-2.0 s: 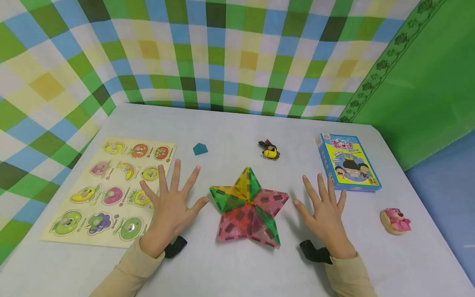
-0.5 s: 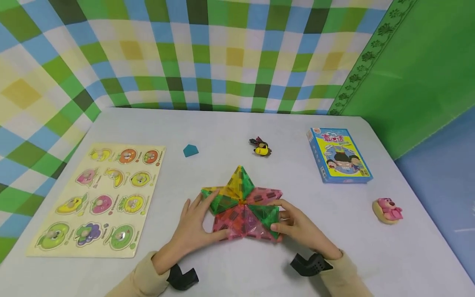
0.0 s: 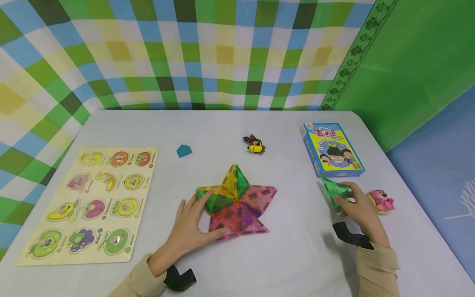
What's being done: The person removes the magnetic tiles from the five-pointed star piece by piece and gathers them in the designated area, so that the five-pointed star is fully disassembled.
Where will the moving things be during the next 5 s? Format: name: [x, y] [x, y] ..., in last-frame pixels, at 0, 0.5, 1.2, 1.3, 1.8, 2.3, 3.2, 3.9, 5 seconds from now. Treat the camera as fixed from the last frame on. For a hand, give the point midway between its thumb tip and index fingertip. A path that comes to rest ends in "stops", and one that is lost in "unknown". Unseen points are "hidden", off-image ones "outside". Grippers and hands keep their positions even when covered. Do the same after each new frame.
pink triangular magnetic tile: [252, 224] [252, 224] [250, 220] [254, 215] [309, 190] stops
purple triangular magnetic tile: [248, 214] [248, 214] [248, 214] [248, 214] [248, 214] [248, 214] [248, 218] [280, 193] [278, 195]

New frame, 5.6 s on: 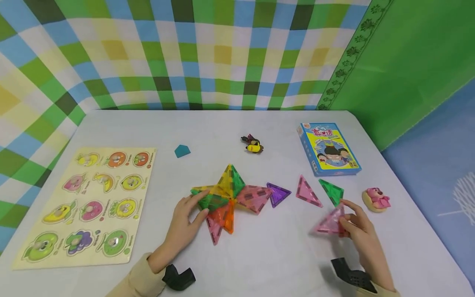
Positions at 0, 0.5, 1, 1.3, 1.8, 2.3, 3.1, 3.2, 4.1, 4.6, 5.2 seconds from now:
pink triangular magnetic tile: [332, 224] [339, 229] stops
pink triangular magnetic tile: [215, 226] [215, 226] [215, 226] [212, 226] [218, 223] [300, 222] stops
orange triangular magnetic tile: [225, 217] [225, 217] [225, 217] [225, 217] [225, 217] [225, 217] [220, 218] [223, 217] [269, 227] [279, 223] [279, 223]
left hand: [212, 202] [206, 198] [207, 198] [207, 200] [207, 201] [207, 200] [207, 199] [206, 200] [206, 199] [208, 204] [202, 195]
right hand: [342, 208] [337, 204] [221, 223] [215, 230] [223, 232] [306, 219] [226, 222] [230, 221] [263, 216] [234, 218] [235, 216]

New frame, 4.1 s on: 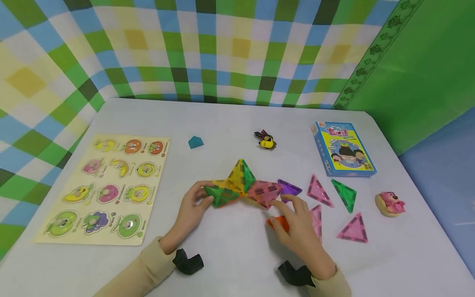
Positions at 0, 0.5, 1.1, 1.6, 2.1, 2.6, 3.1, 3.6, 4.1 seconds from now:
orange triangular magnetic tile: [279, 224] [289, 220] stops
green triangular magnetic tile: [220, 196] [222, 198] [217, 192] [223, 162] stops
yellow triangular magnetic tile: [224, 184] [224, 184] [224, 184] [224, 184] [224, 184] [226, 188] [227, 190] [229, 193] [213, 181]
left hand: [217, 192] [218, 197] [214, 187] [220, 157] [220, 189] [224, 193] [221, 194] [221, 200] [209, 184]
right hand: [273, 212] [244, 212] [245, 211] [247, 211] [258, 196] [257, 201] [257, 201] [249, 202] [250, 202]

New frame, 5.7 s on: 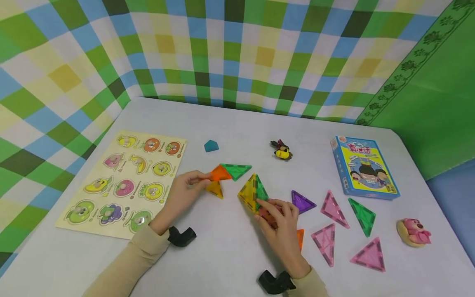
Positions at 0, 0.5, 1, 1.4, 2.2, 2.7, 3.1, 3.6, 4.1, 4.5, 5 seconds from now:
orange triangular magnetic tile: [219, 174] [206, 164] stops
yellow triangular magnetic tile: [248, 193] [248, 193] [248, 196] [245, 199] [230, 193] [200, 217] [196, 211] stops
green triangular magnetic tile: [260, 191] [259, 192] [257, 194] [254, 195] [247, 201] [247, 200] [246, 200] [250, 196] [253, 195] [255, 192] [266, 183]
yellow triangular magnetic tile: hidden hidden hidden hidden [244, 209] [239, 208] [239, 208] [249, 216] [247, 218] [247, 216] [246, 211]
left hand: [215, 182] [204, 164] [251, 199] [243, 201] [230, 191] [205, 216] [231, 202] [255, 204] [255, 201] [256, 196] [268, 185]

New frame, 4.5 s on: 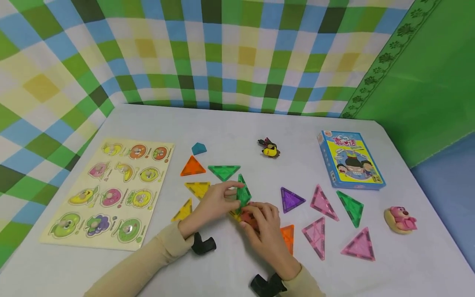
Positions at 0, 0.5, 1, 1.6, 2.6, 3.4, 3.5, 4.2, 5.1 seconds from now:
green triangular magnetic tile: [243, 191] [254, 182] stops
yellow triangular magnetic tile: [236, 215] [235, 211] [235, 211] [235, 210] [230, 214] [232, 216] [231, 216] [216, 249] [224, 260]
left hand: [245, 195] [256, 184] [239, 193] [232, 208] [243, 217] [244, 215] [243, 215] [216, 240] [241, 214]
right hand: [245, 217] [245, 218] [245, 217] [245, 216] [255, 217] [256, 217] [256, 217] [257, 216] [251, 220]

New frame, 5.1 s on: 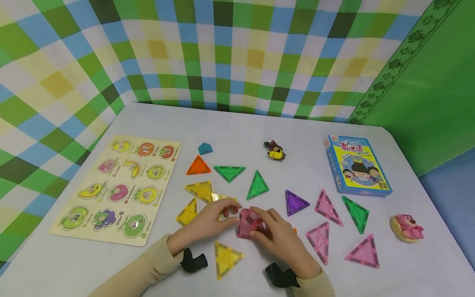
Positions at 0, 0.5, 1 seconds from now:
pair of pink magnetic tiles: [249, 224] [248, 225] [245, 234]
left hand: [245, 215] [248, 226] [241, 230]

